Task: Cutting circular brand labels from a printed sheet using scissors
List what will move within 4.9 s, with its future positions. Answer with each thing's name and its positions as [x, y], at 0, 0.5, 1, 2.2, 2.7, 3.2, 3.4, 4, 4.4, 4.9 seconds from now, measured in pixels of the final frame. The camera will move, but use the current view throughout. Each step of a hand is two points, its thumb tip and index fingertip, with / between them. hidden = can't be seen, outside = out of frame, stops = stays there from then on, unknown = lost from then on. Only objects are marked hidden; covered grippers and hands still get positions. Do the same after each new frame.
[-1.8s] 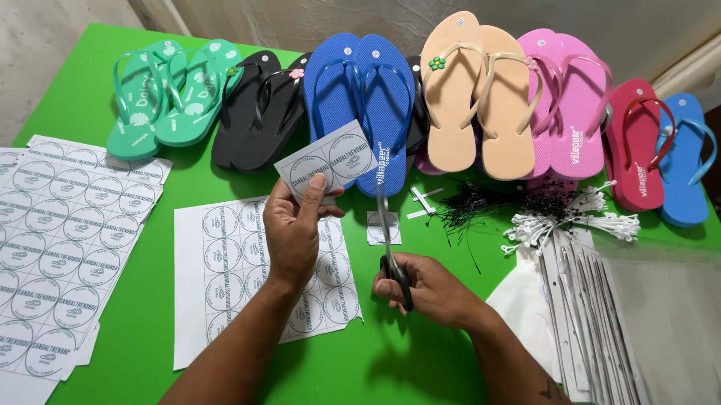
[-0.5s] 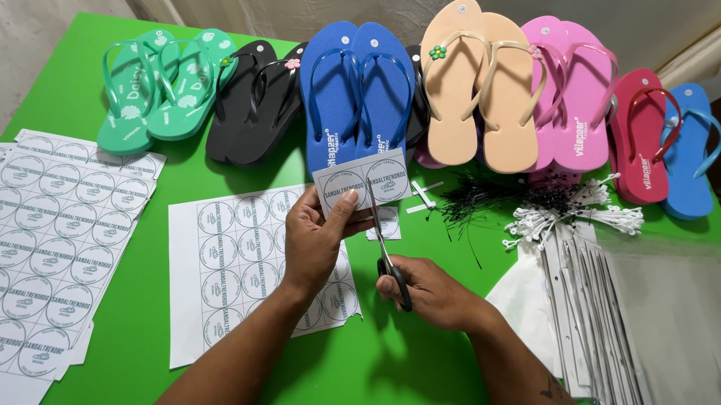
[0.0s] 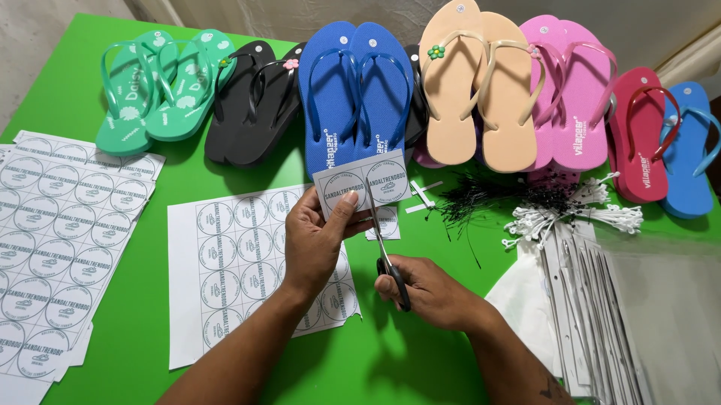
left hand: [353, 197]/[354, 190] [354, 199]/[355, 190] [353, 198]/[355, 189] [351, 197]/[352, 186] [350, 195]/[353, 187] [341, 188]/[342, 187] [344, 189]/[346, 188] [346, 191]/[347, 190] [346, 190]/[349, 190] [352, 194]/[356, 193]

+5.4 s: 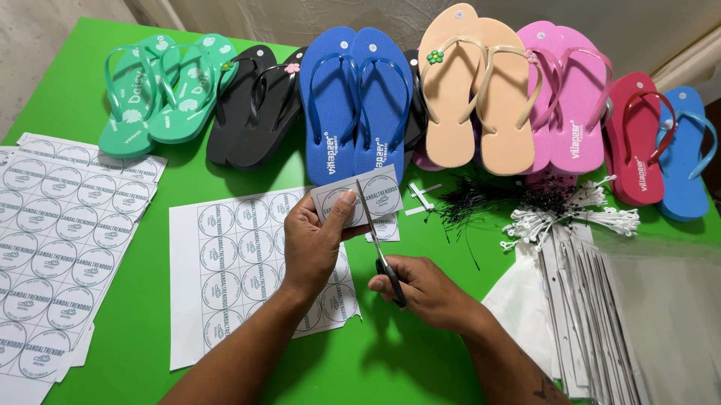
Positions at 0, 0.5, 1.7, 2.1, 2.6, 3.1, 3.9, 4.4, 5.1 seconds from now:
black-handled scissors: [381, 254] [380, 255] [374, 266] [469, 216] [428, 211] [448, 201] [438, 211] [386, 253] [381, 256]
white paper label piece with round logo print: [351, 199] [351, 207] [316, 200] [334, 210] [346, 229] [354, 220] [368, 205] [329, 179] [339, 188]
square paper label with round logo: hidden hidden [355, 180] [376, 209] [383, 239] [398, 211] [381, 225] stops
left hand: [352, 197]/[354, 197] [350, 194]/[349, 206] [329, 186]/[316, 180] [354, 204]/[343, 186] [361, 224]/[364, 215] [333, 210]/[340, 204] [371, 205]/[366, 215] [327, 181]/[329, 186] [339, 189]/[337, 193]
right hand: [369, 279]/[391, 294] [368, 282]/[392, 294] [363, 294]/[400, 300] [412, 226]/[429, 210] [403, 229]/[429, 216] [421, 216]/[445, 209] [407, 225]/[414, 215] [376, 274]/[375, 290] [371, 282]/[380, 300]

